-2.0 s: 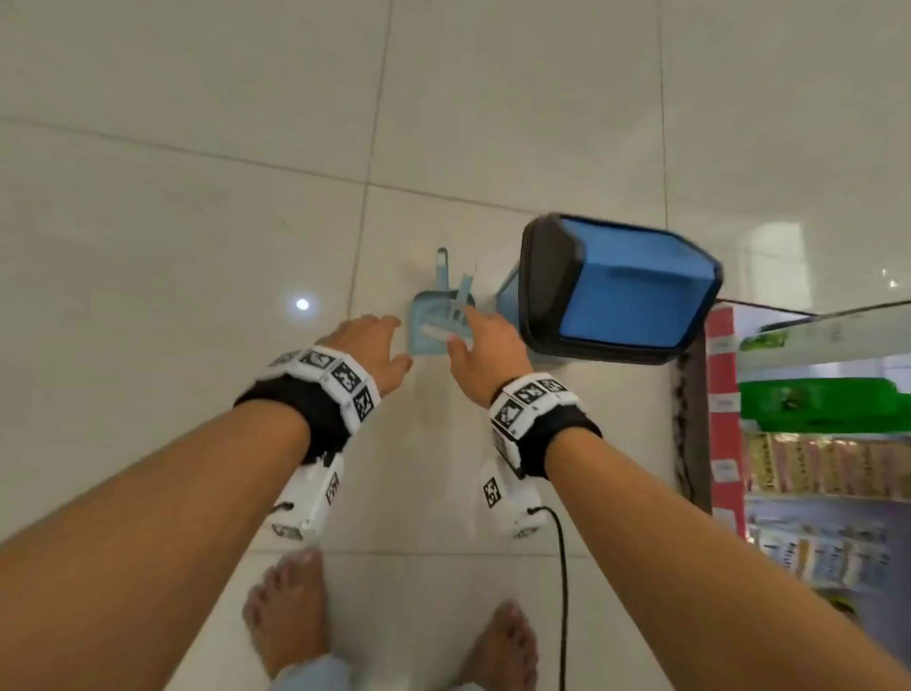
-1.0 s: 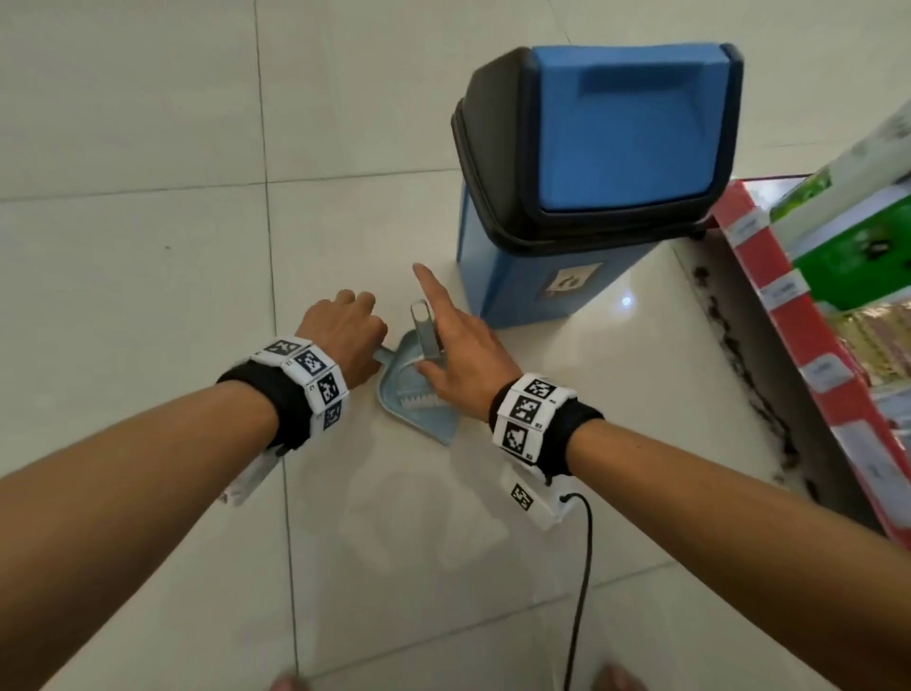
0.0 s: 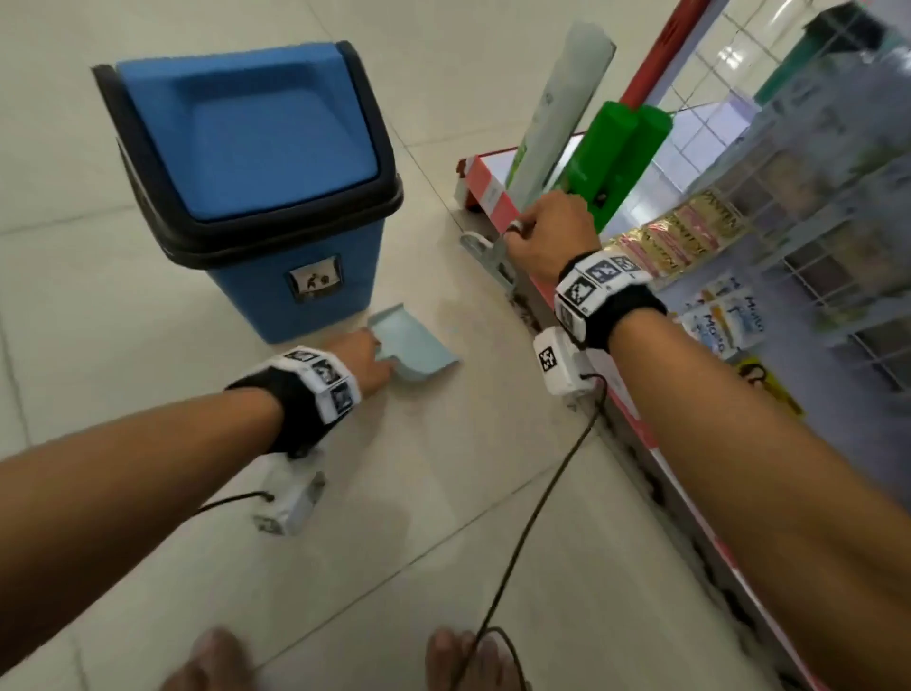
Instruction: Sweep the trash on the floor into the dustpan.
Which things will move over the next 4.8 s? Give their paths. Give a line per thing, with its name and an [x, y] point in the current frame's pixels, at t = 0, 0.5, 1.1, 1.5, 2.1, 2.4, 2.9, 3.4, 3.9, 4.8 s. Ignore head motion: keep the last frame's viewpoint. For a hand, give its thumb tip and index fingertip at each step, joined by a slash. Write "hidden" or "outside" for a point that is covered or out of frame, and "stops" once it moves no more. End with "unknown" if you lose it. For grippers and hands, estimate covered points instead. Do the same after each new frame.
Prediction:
light blue dustpan: [410, 345] [451, 318] [445, 334] [446, 338] [448, 356] [436, 363] [435, 368] [428, 373] [441, 365] [438, 362]
small light blue hand brush: [492, 256] [463, 213] [487, 262] [478, 269] [481, 277] [516, 316] [486, 307] [440, 273] [503, 305] [491, 306]
left hand: [396, 360]/[379, 345] [430, 322]/[419, 314] [418, 349]/[410, 335] [425, 355]/[416, 340] [423, 372]/[415, 359] [409, 380]/[402, 368] [404, 386]/[399, 372] [396, 394]/[393, 378] [413, 383]/[408, 367] [414, 373]/[405, 387]
right hand: [514, 230]/[530, 252] [483, 225]/[486, 234] [509, 271]/[509, 277] [505, 274]/[501, 278] [508, 288]/[500, 285] [544, 311]/[539, 319] [530, 314]/[496, 310] [458, 270]/[452, 256] [519, 304]/[517, 303] [517, 310]/[519, 322]

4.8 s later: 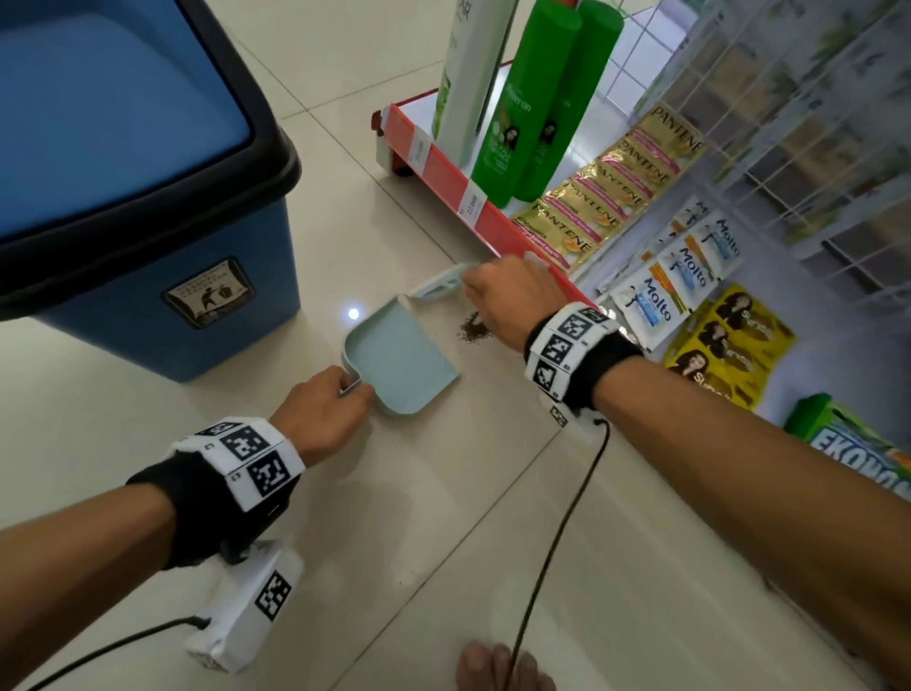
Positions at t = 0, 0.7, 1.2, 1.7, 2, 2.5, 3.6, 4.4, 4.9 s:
light blue dustpan: [397, 358] [351, 395] [381, 390] [382, 395] [401, 405] [430, 389] [403, 347] [399, 329] [438, 382]
small light blue hand brush: [444, 284] [421, 320] [476, 325] [547, 390] [491, 371] [508, 309] [518, 342] [481, 287] [484, 308]
left hand: [368, 382]/[362, 399] [318, 420]/[315, 444] [349, 413]/[345, 433] [347, 418]/[342, 441] [367, 426]/[359, 447] [395, 413]/[387, 429] [374, 364]/[369, 387] [374, 351]/[376, 372] [405, 404]/[407, 422]
right hand: [475, 283]/[480, 296] [448, 323]/[439, 319] [508, 332]/[497, 324] [575, 381]/[558, 373] [533, 383]/[522, 379] [537, 332]/[535, 334] [541, 364]/[547, 384] [501, 319]/[498, 326] [515, 319]/[513, 326]

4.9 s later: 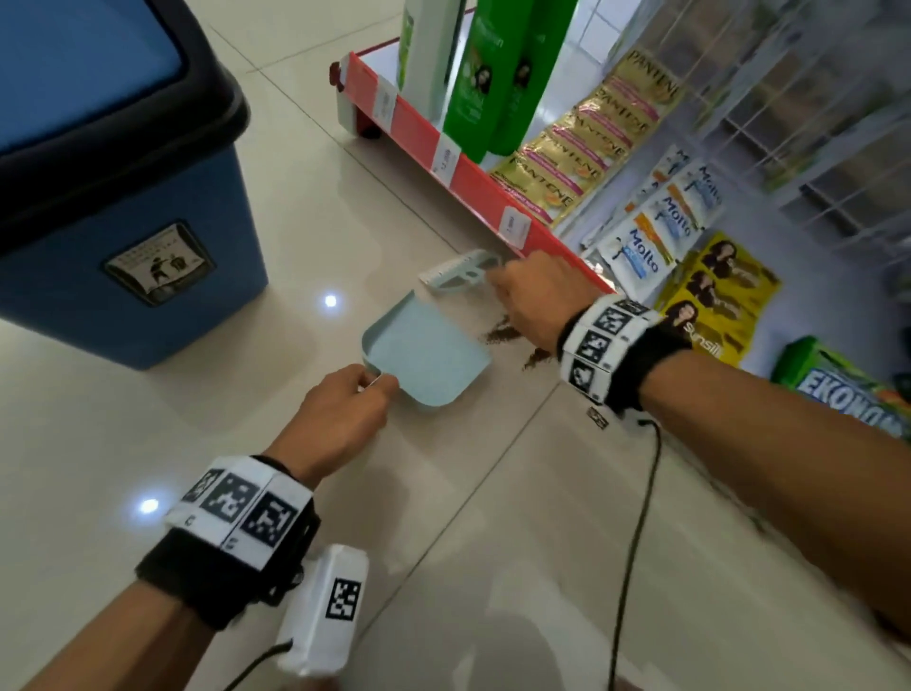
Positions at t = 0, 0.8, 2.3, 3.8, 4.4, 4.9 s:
light blue dustpan: [423, 350] [431, 412] [479, 425] [500, 441] [506, 454] [507, 452]
small light blue hand brush: [465, 271] [502, 356] [617, 409] [543, 330] [548, 344] [559, 335]
left hand: [389, 375]/[392, 395] [397, 431]/[393, 460] [442, 446]/[431, 471] [462, 459]/[456, 485] [471, 470]/[456, 497] [465, 471]/[459, 496]
right hand: [499, 280]/[497, 289] [552, 371]/[529, 359] [667, 431]/[656, 440] [585, 349]/[568, 339] [588, 358]/[574, 352] [598, 354]/[588, 358]

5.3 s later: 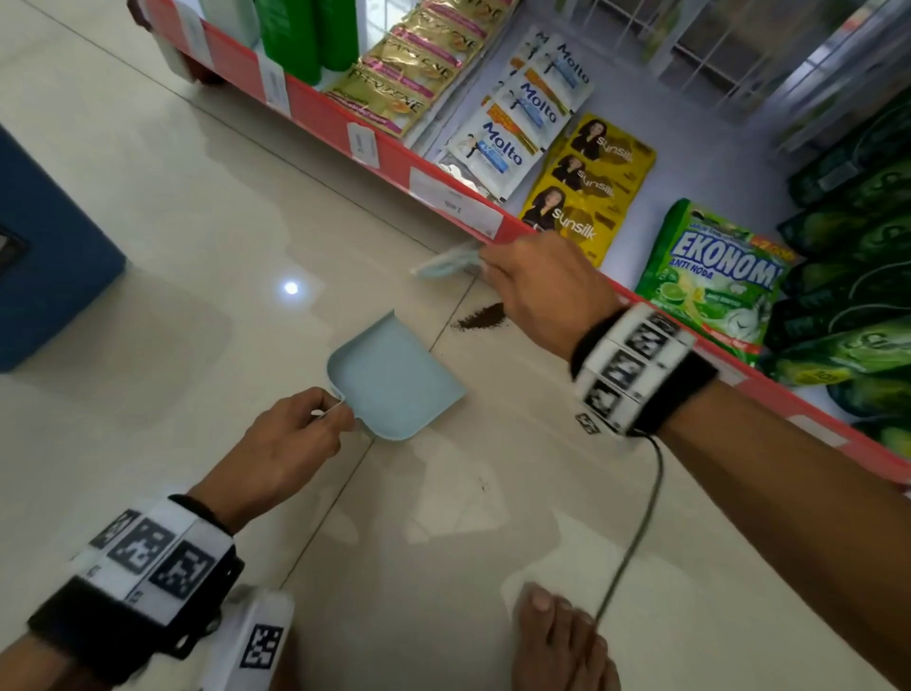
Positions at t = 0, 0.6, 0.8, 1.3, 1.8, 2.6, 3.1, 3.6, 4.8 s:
light blue dustpan: [393, 379] [405, 386] [429, 386] [469, 382] [457, 381] [481, 384] [474, 384] [452, 362] [519, 416]
small light blue hand brush: [453, 262] [520, 314] [493, 273] [554, 314] [554, 332] [591, 354] [589, 355] [492, 271] [612, 371]
left hand: [351, 405]/[351, 429] [362, 415]/[359, 436] [386, 411]/[382, 435] [432, 398]/[425, 422] [419, 402]/[412, 423] [453, 420]/[444, 443] [440, 409]/[431, 432] [418, 385]/[407, 409] [479, 431]/[469, 450]
right hand: [493, 261]/[494, 273] [562, 320]/[555, 319] [540, 303]/[523, 291] [590, 329]/[585, 342] [584, 341]/[592, 358] [596, 391]/[597, 386] [605, 374]/[609, 397] [533, 294]/[516, 285] [637, 413]/[626, 385]

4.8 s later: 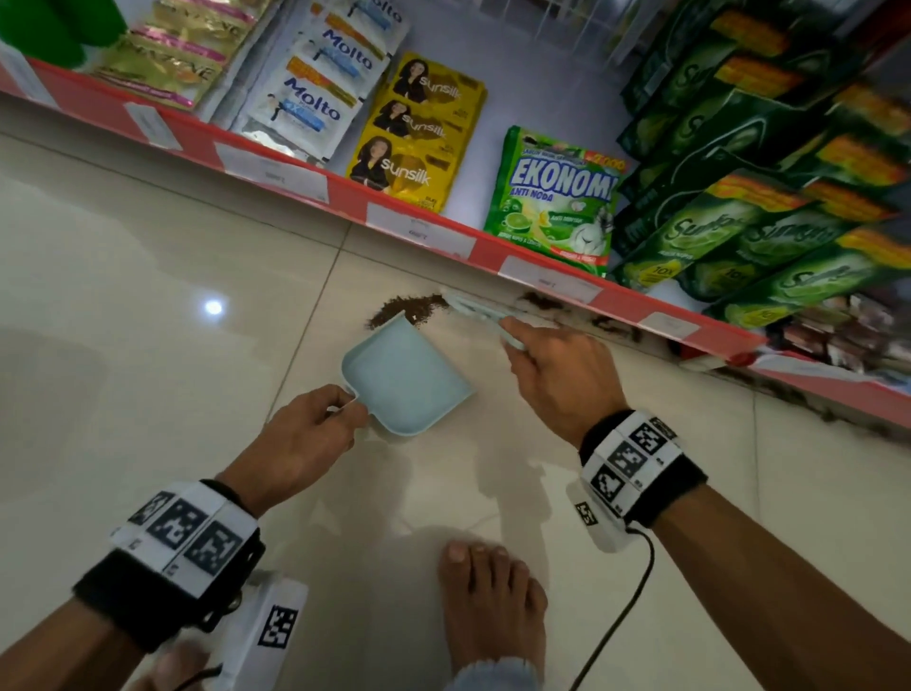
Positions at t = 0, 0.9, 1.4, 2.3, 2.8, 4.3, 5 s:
light blue dustpan: [403, 378] [456, 375] [482, 375] [485, 376] [458, 373] [386, 378] [403, 382]
small light blue hand brush: [480, 312] [625, 335] [631, 339] [588, 350] [592, 330] [485, 326] [493, 295]
left hand: [365, 402]/[358, 423] [420, 399]/[413, 416] [450, 398]/[438, 416] [452, 396]/[442, 415] [423, 398]/[416, 415] [351, 408]/[347, 429] [372, 406]/[359, 429]
right hand: [509, 346]/[498, 322] [633, 347]/[640, 351] [637, 348]/[635, 346] [598, 371]/[591, 360] [600, 340]/[600, 345] [508, 348]/[505, 337] [518, 327]/[509, 318]

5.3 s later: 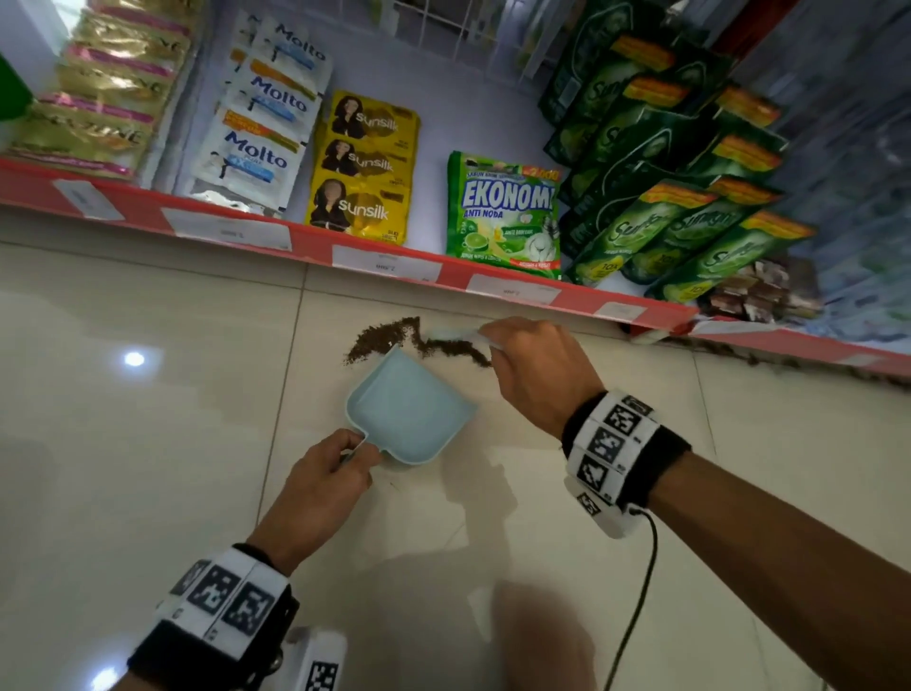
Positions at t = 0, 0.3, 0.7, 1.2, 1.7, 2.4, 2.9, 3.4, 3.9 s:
light blue dustpan: [406, 407] [384, 409] [346, 441] [333, 483] [335, 495] [374, 453] [386, 442] [374, 464] [377, 459]
small light blue hand brush: [458, 333] [391, 308] [373, 319] [411, 355] [328, 368] [427, 343] [439, 315] [395, 337] [489, 357]
left hand: [378, 444]/[374, 467] [356, 451]/[359, 472] [323, 487]/[323, 515] [306, 528]/[307, 561] [303, 546]/[309, 573] [345, 505]/[345, 528] [356, 488]/[357, 514] [347, 513]/[346, 537] [351, 508]/[348, 529]
right hand: [504, 352]/[492, 354] [436, 319]/[407, 312] [432, 317]/[397, 313] [457, 346]/[429, 349] [380, 348]/[345, 353] [477, 327]/[438, 331] [491, 312]/[451, 308] [449, 330]/[411, 323] [545, 347]/[513, 337]

